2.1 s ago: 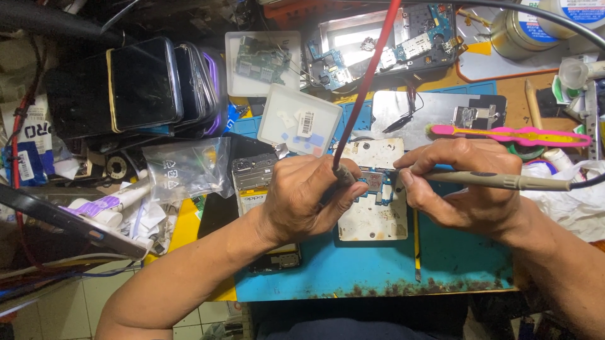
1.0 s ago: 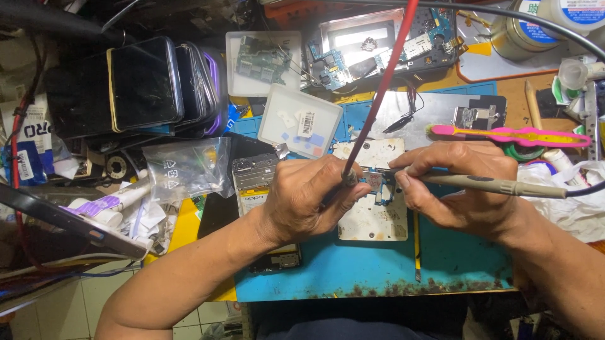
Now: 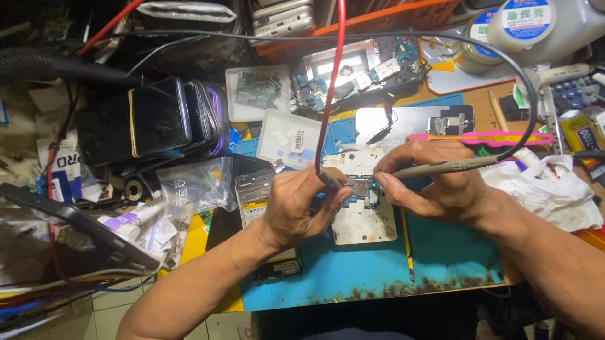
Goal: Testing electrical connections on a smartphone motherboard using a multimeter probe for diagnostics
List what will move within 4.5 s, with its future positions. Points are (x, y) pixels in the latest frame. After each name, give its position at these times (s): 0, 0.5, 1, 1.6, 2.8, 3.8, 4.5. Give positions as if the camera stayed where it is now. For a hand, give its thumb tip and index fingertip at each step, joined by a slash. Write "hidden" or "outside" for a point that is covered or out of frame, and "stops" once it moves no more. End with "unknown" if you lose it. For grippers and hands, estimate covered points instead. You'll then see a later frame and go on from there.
multimeter probe with red lead: (330, 180) (322, 161) (326, 162) (343, 180) (335, 176) stops
multimeter probe with black lead: (440, 167) (427, 147) (416, 156) (433, 180) (440, 177) (440, 185) (432, 197)
left hand: (346, 188)/(344, 187) (342, 175)/(342, 169) (335, 178)/(334, 173) (347, 199)/(337, 187) (345, 194)/(335, 180) (349, 198)/(338, 186) (346, 188)/(343, 181)
right hand: (378, 175)/(384, 172) (366, 161)/(369, 157) (366, 160)/(362, 153) (382, 190)/(382, 174) (382, 192)/(391, 176) (380, 193)/(387, 180) (375, 201)/(376, 191)

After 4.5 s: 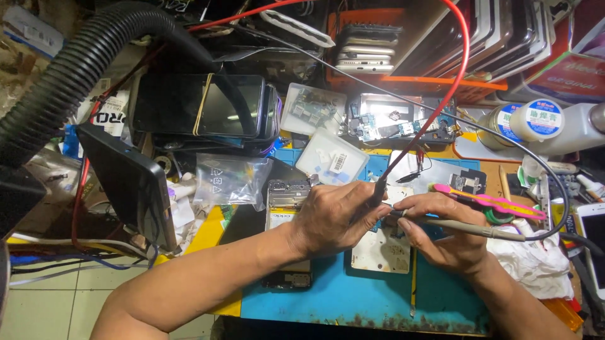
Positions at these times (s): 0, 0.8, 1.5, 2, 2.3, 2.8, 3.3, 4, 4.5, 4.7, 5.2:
multimeter probe with red lead: (379, 192) (371, 193) (371, 192) (374, 192) (374, 192) (366, 182) (350, 177) (362, 186) (374, 205) (377, 207) (382, 207)
multimeter probe with black lead: (460, 226) (469, 229) (464, 233) (463, 232) (463, 233) (479, 237) (470, 228) (497, 257) (481, 211) (479, 222) (467, 230)
left hand: (386, 204)/(383, 197) (383, 205)/(380, 192) (384, 204)/(381, 188) (385, 203)/(383, 183) (385, 203)/(383, 184) (380, 199)/(376, 187) (372, 195)/(373, 185) (379, 205)/(379, 191) (390, 221)/(387, 203) (394, 221)/(392, 205) (390, 222)/(386, 183)
right hand: (403, 223)/(408, 213) (401, 221)/(413, 208) (396, 220)/(406, 208) (396, 221)/(405, 209) (396, 221)/(404, 210) (413, 219)/(430, 207) (409, 220)/(419, 208) (424, 220)/(419, 211) (418, 221)/(419, 215) (410, 222)/(415, 216) (405, 228)/(406, 218)

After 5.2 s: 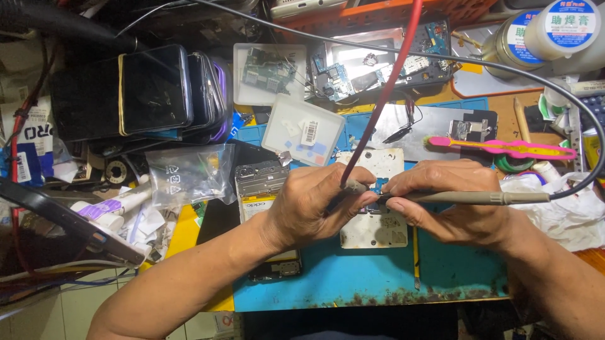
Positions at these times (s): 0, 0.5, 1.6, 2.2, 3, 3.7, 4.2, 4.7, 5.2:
multimeter probe with black lead: (468, 197) (478, 203) (475, 203) (473, 207) (468, 212) (482, 204) (476, 205) (475, 207) (480, 204)
left hand: (371, 200)/(346, 162) (371, 199)/(357, 157) (374, 205)/(368, 186) (369, 195)/(366, 179) stops
right hand: (391, 204)/(393, 190) (399, 206)/(403, 202) (398, 205)/(404, 201) (392, 204)/(398, 199) (385, 210)/(390, 197) (401, 204)/(406, 201) (396, 205)/(403, 201) (395, 205)/(402, 201) (397, 202)/(406, 199)

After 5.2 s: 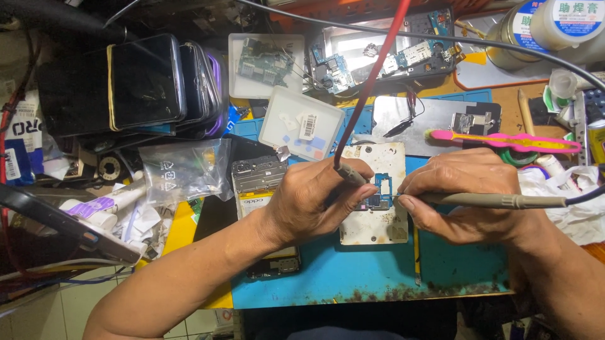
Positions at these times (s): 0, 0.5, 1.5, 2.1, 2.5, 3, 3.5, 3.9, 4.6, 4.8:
multimeter probe with red lead: (351, 176) (350, 175) (350, 173) (337, 166) (338, 168) (336, 167) (339, 168) (338, 171) (342, 174) (342, 174)
multimeter probe with black lead: (485, 200) (480, 201) (499, 215) (501, 211) (485, 216) (489, 217) (462, 224) stops
right hand: (399, 198)/(408, 194) (397, 201)/(405, 197) (460, 213)/(468, 203) (459, 203)/(466, 199) (438, 211)/(446, 204) (443, 212)/(454, 205) (416, 213)/(422, 206) stops

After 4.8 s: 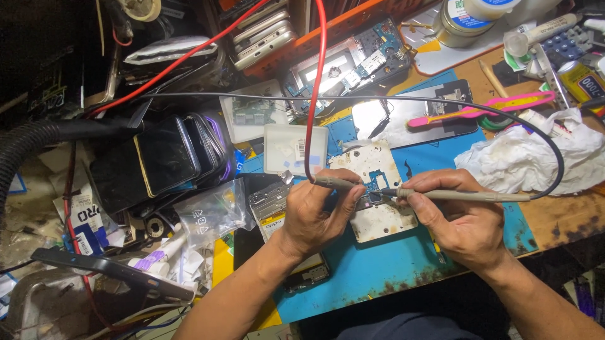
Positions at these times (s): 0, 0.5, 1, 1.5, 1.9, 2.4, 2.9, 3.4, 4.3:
multimeter probe with red lead: (336, 182) (332, 181) (333, 181) (333, 182) (335, 181) (336, 181) (336, 181) (336, 181) (310, 172)
multimeter probe with black lead: (455, 195) (454, 196) (473, 196) (474, 195) (466, 192) (462, 194) (462, 194) (463, 195) (465, 206)
left hand: (361, 191)/(354, 182) (359, 190)/(354, 182) (360, 190)/(353, 181) (359, 190)/(353, 181) (359, 190)/(353, 181) (361, 191)/(354, 182) (361, 192)/(353, 181) (360, 191)/(353, 182) (345, 185)/(342, 177)
right hand: (411, 195)/(417, 189) (413, 196)/(418, 189) (429, 193)/(432, 190) (430, 191)/(436, 189) (424, 188)/(432, 179) (420, 190)/(425, 182) (420, 190)/(426, 183) (420, 190)/(426, 185) (421, 201)/(427, 198)

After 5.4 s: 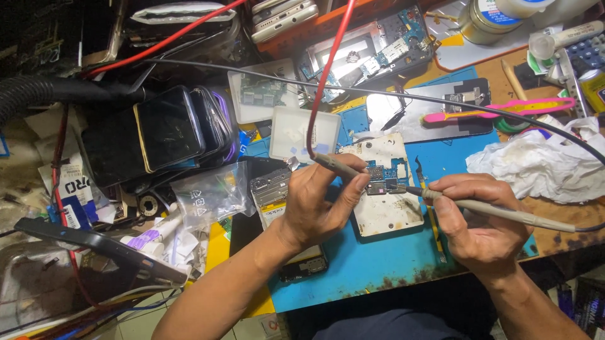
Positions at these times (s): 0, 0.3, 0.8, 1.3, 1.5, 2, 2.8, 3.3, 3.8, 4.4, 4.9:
multimeter probe with red lead: (337, 167) (352, 188) (360, 196) (364, 194) (363, 194) (363, 193) stops
multimeter probe with black lead: (487, 209) (483, 222) (474, 227) (466, 244) (466, 244) (460, 248) (475, 245) (477, 236) (469, 240) (466, 241) (477, 242)
left hand: (364, 178)/(360, 166) (378, 192)/(372, 183) (386, 197)/(382, 184) (387, 199)/(379, 178) (386, 198)/(378, 175) (386, 196)/(379, 180) (385, 196)/(381, 178) (385, 195)/(382, 179) (386, 196)/(380, 178) (386, 196)/(379, 181) (383, 194)/(378, 186)
right hand: (440, 196)/(450, 193) (434, 206)/(449, 198) (424, 208)/(439, 205) (417, 220)/(433, 217) (418, 217)/(435, 217) (411, 225)/(426, 219) (426, 218)/(445, 219) (428, 209)/(445, 215) (421, 220)/(437, 219) (417, 224)/(436, 217) (425, 218)/(440, 227)

